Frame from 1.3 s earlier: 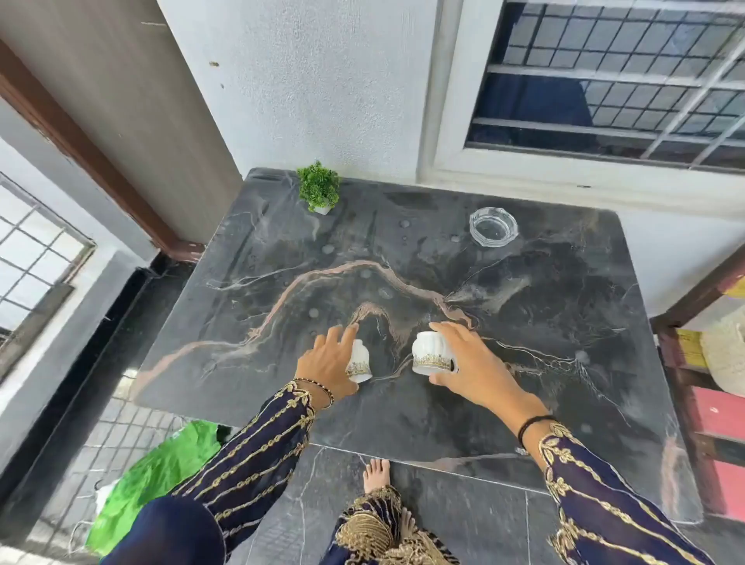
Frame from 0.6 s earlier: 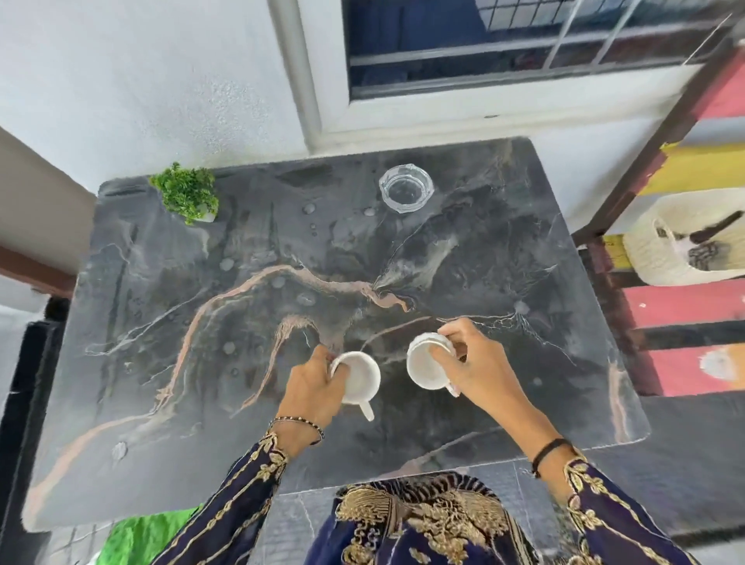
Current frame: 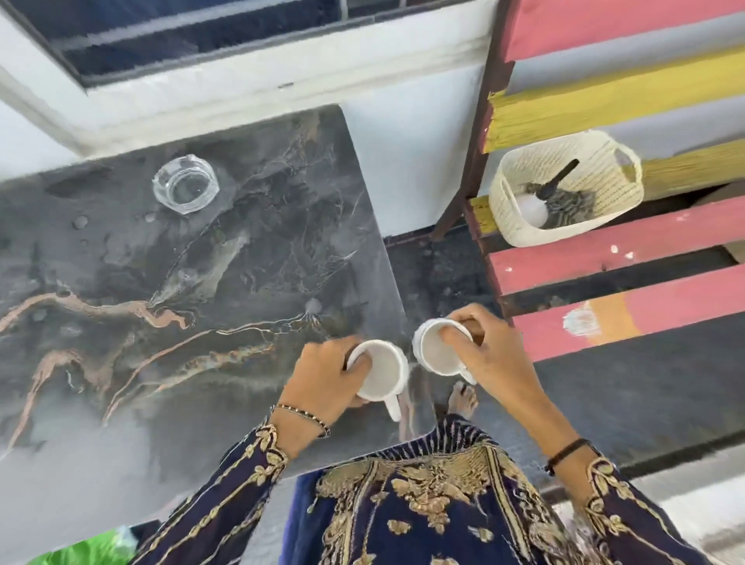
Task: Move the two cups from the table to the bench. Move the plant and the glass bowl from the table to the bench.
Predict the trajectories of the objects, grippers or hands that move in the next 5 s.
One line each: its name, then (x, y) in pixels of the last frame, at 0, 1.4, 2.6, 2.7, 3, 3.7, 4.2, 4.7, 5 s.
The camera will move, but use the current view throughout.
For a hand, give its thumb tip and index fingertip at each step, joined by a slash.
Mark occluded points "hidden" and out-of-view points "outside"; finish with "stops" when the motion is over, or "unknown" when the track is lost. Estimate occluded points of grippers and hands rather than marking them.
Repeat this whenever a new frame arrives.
white cup with gold pattern: (378, 370) (544, 336) hidden hidden hidden hidden hidden hidden hidden
white cup with gold pattern: (441, 347) (588, 320) hidden hidden hidden hidden hidden hidden hidden
small green potted plant: outside outside outside outside outside outside outside (42, 231) (136, 242)
clear glass bowl: (185, 184) (185, 184) (185, 184) (185, 184) (185, 184) (185, 184) (185, 185) (202, 213) (254, 238)
left hand: (366, 358)/(373, 367) (543, 325)/(522, 311) (108, 279)/(99, 272) (50, 288)/(42, 282) outside outside outside (23, 229)/(9, 213) (121, 241)/(112, 226)
right hand: (444, 331)/(445, 328) (599, 319)/(600, 310) (148, 272)/(146, 273) (93, 278)/(91, 279) outside (128, 215)/(123, 221) (195, 188)/(221, 188) (224, 217)/(225, 217) (274, 244)/(274, 243)

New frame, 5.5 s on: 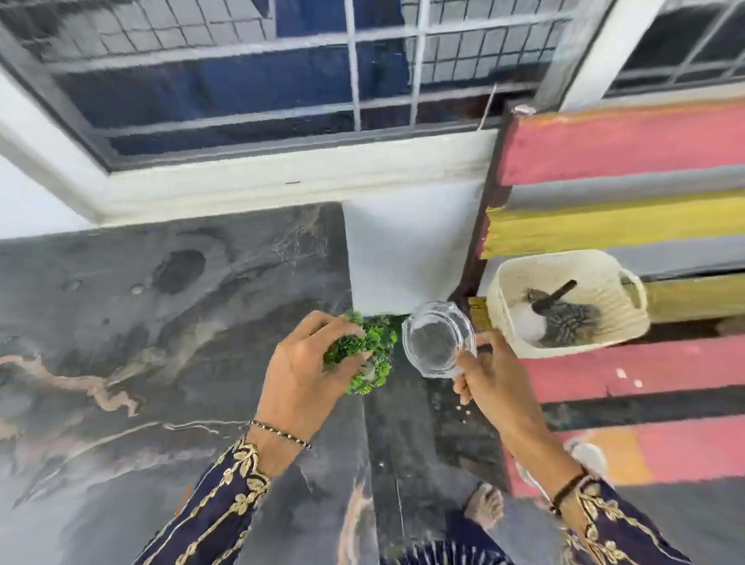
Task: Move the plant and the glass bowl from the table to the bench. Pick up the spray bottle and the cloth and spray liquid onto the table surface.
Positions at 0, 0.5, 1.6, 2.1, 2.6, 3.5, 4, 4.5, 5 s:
small green potted plant: (364, 353) (605, 391) (644, 376) (658, 360) (670, 360) stops
clear glass bowl: (439, 339) (653, 418) (673, 454) (681, 451) (681, 440) (683, 448) stops
white spray bottle with black nozzle: (532, 317) (532, 317) (532, 317) (532, 317) (532, 317) (523, 318) (599, 305) (610, 298) (613, 293)
striped grey cloth: (568, 322) (568, 322) (568, 322) (568, 322) (568, 322) (568, 322) (568, 322) (550, 316) (551, 292)
left hand: (366, 355)/(365, 335) (629, 393)/(631, 376) (667, 372)/(669, 362) (681, 360)/(684, 348) (687, 366)/(701, 346) (525, 306)/(534, 304) (540, 308)/(534, 303) (559, 300)/(530, 312) (536, 270)/(536, 281)
right hand: (460, 352)/(465, 347) (679, 443)/(687, 439) (702, 466)/(717, 477) (719, 451)/(729, 452) (700, 421)/(702, 418) (527, 305)/(530, 304) (608, 262)/(609, 273) (619, 257)/(610, 275) (633, 245)/(617, 258)

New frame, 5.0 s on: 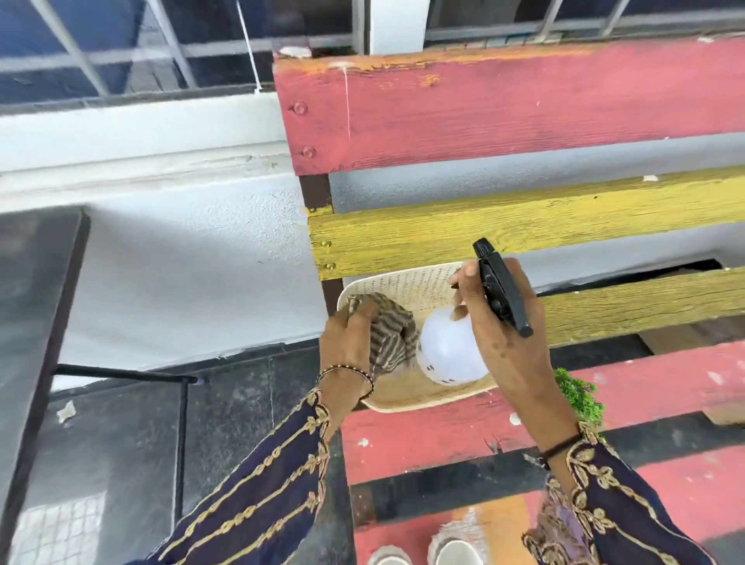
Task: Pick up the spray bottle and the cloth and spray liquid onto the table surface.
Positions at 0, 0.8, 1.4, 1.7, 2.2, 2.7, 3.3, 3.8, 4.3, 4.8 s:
white spray bottle with black nozzle: (461, 334) hidden hidden hidden outside hidden hidden hidden outside outside

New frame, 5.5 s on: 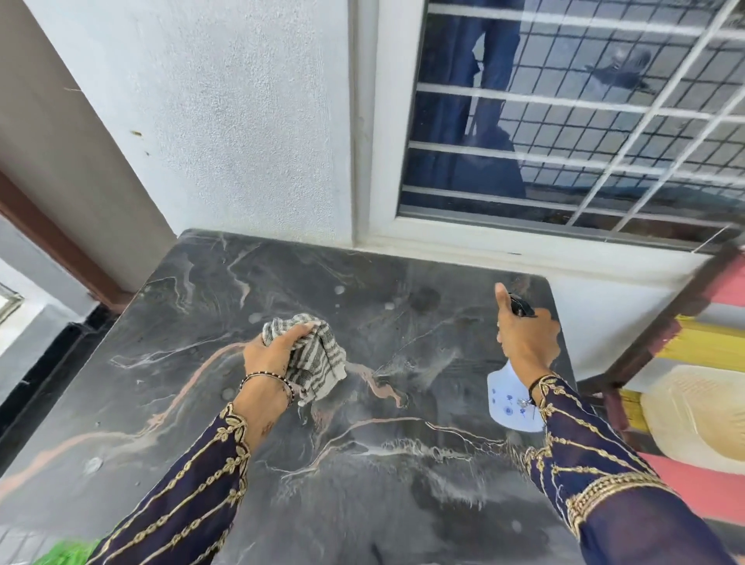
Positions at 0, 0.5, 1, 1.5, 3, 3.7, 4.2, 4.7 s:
white spray bottle with black nozzle: (514, 387) (558, 475) outside outside (435, 482) (528, 501) (737, 448) outside
striped grey cloth: (310, 356) (304, 393) (242, 494) (181, 558) (252, 412) (378, 388) (614, 376) (686, 373)
left hand: (312, 324)/(300, 331) (308, 353)/(292, 360) (247, 448)/(225, 452) (184, 504)/(159, 511) (257, 378)/(242, 379) (393, 362)/(378, 358) (631, 352)/(611, 346) (692, 360)/(680, 348)
right hand: (498, 281)/(510, 322) (555, 350)/(562, 392) (569, 494)/(571, 541) outside (361, 373)/(392, 411) (504, 369)/(495, 416) (724, 362)/(712, 387) outside

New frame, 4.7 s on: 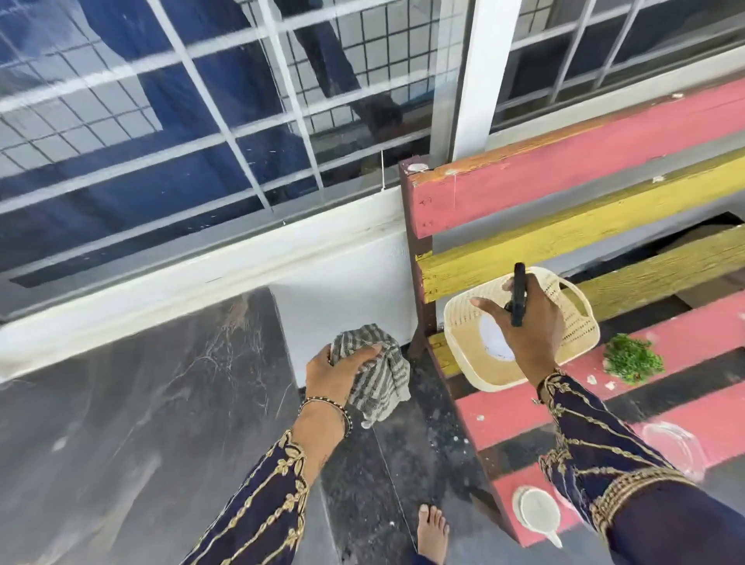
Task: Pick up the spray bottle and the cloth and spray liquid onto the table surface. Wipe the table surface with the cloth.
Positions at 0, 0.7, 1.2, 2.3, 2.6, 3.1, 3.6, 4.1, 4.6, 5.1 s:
white spray bottle with black nozzle: (501, 330) (494, 345) (490, 353) hidden hidden hidden hidden hidden hidden hidden
striped grey cloth: (375, 374) (388, 370) (386, 392) outside outside outside outside outside outside outside
left hand: (383, 349)/(357, 348) (393, 346)/(373, 349) (394, 366)/(360, 365) outside outside outside outside outside outside outside
right hand: (477, 297)/(509, 291) (469, 346)/(495, 329) (492, 375)/(507, 344) outside outside outside outside outside outside outside

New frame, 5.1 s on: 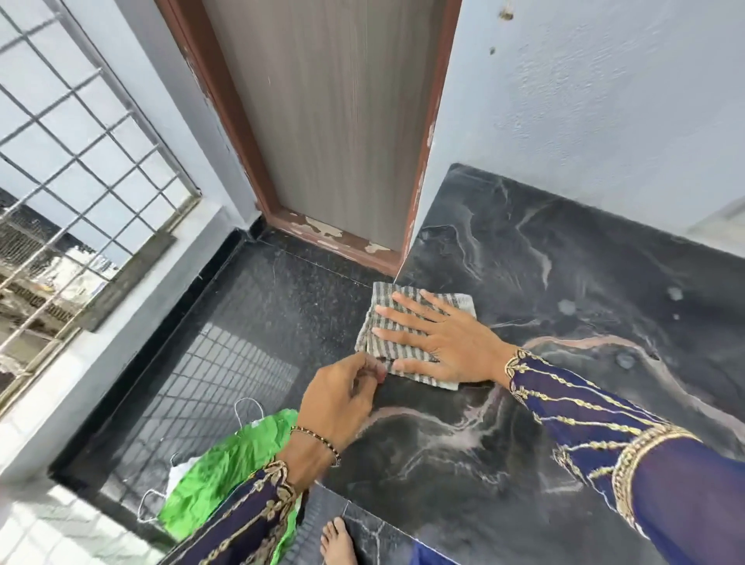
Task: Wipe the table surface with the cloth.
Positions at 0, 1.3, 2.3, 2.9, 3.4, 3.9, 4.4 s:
striped grey cloth: (417, 334) (539, 216) (462, 429) (520, 491) (575, 300) (557, 227) (655, 253)
left hand: (368, 377)/(383, 377) (447, 308)/(431, 247) (407, 403)/(422, 363) (459, 411)/(462, 389) (550, 340)/(509, 268) (540, 332)/(504, 245) (532, 332)/(498, 265)
right hand: (401, 359)/(380, 325) (514, 226)/(510, 192) (416, 470)/(401, 430) (496, 530)/(468, 478) (547, 308)/(537, 270) (528, 228)/(520, 203) (627, 251)/(619, 222)

